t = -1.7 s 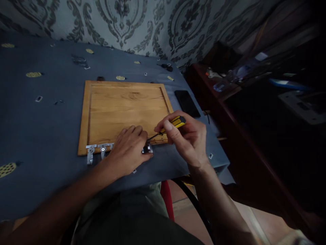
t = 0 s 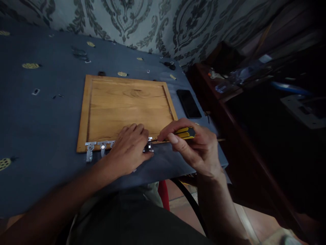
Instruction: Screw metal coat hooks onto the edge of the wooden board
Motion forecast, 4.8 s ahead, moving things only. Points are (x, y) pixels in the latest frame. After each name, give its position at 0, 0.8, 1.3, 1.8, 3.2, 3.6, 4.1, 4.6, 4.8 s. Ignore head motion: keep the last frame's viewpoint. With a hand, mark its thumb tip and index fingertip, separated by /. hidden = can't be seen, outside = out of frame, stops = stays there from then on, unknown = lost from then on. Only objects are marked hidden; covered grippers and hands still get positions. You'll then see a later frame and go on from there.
yellow and black screwdriver: (176, 136) (176, 135) (178, 132) (181, 133) (178, 140) (176, 143) (174, 142) (178, 142) (175, 145)
right hand: (164, 134)/(163, 138) (165, 133)/(166, 138) (167, 132)/(166, 135) (170, 134)/(167, 136) (166, 139)/(167, 136) (184, 119)/(171, 122) (177, 116)/(156, 124) (196, 106)/(165, 117) (207, 117)/(176, 120)

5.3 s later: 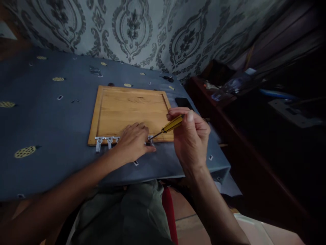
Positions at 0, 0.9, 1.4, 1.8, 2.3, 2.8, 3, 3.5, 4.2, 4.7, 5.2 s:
yellow and black screwdriver: (168, 127) (164, 129) (164, 130) (166, 129) (169, 127) (172, 121) (172, 119) (171, 121) (171, 121) (171, 119) (173, 119)
right hand: (185, 108)/(172, 115) (175, 116)/(167, 106) (165, 122)/(171, 112) (168, 121)/(178, 109) (167, 120)/(182, 117) (172, 119)/(177, 110) (172, 121)/(179, 103) (167, 122)/(176, 111) (170, 121)/(176, 111) (168, 118)/(173, 114) (172, 117)/(174, 115)

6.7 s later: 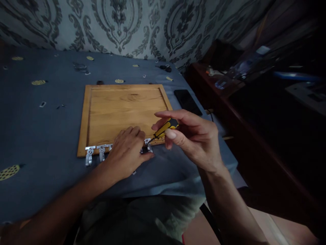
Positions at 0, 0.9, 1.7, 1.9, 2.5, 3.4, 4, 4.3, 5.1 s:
left hand: (150, 152)/(147, 141) (149, 151)/(145, 142) (148, 151)/(145, 141) (146, 143)/(144, 135) (142, 155)/(139, 145) (142, 153)/(137, 146) (146, 156)/(141, 145) (150, 152)/(145, 142) (174, 123)/(182, 116)
right hand: (161, 132)/(157, 121) (152, 136)/(162, 131) (154, 128)/(165, 132) (154, 129)/(165, 133) (155, 126)/(165, 132) (154, 126)/(165, 131) (154, 126)/(164, 131) (154, 127)/(164, 131) (156, 132)/(164, 136)

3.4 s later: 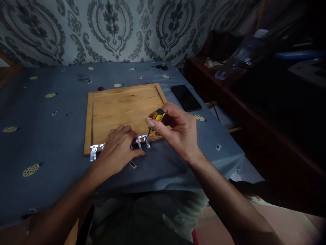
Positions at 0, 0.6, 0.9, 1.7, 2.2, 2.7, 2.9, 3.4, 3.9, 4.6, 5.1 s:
yellow and black screwdriver: (155, 121) (155, 121) (155, 121) (153, 122) (151, 123) (160, 116) (163, 114) (174, 116) (169, 120) (175, 122) (175, 117)
left hand: (142, 149)/(137, 143) (145, 151)/(139, 141) (149, 147)/(144, 139) (156, 114)/(165, 108) (154, 115)/(163, 114) (158, 108)/(167, 111) (165, 104)/(171, 111) (182, 102)/(182, 106) (173, 96)/(174, 105) (194, 91)/(176, 105) (190, 94)/(182, 108)
right hand: (143, 119)/(155, 125) (142, 120)/(154, 124) (142, 120)/(154, 124) (141, 124)/(154, 128) (146, 146)/(149, 145) (146, 150)/(148, 150) stops

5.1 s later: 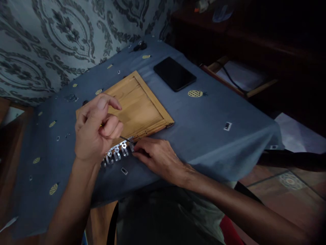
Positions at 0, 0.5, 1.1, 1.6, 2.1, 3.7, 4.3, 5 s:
yellow and black screwdriver: (106, 130) (108, 132) (111, 135) (113, 136) (115, 132) hidden (120, 133) (118, 135)

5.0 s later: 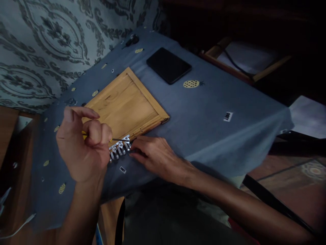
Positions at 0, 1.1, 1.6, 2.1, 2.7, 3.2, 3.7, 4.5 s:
yellow and black screwdriver: (98, 137) (97, 134) (87, 142) (100, 137) (96, 139) (70, 147) (78, 143) (70, 148)
left hand: (79, 103)/(93, 121) (88, 106)/(103, 123) (69, 114)/(96, 125) (54, 132)/(102, 115) (133, 152)/(125, 142) (132, 149)/(126, 144) stops
right hand: (130, 154)/(130, 152) (130, 154)/(130, 152) (131, 149)/(129, 150) (100, 143)/(106, 147) (83, 138)/(95, 133) (63, 141)/(72, 144) (53, 118)/(91, 148) (48, 122)/(74, 143)

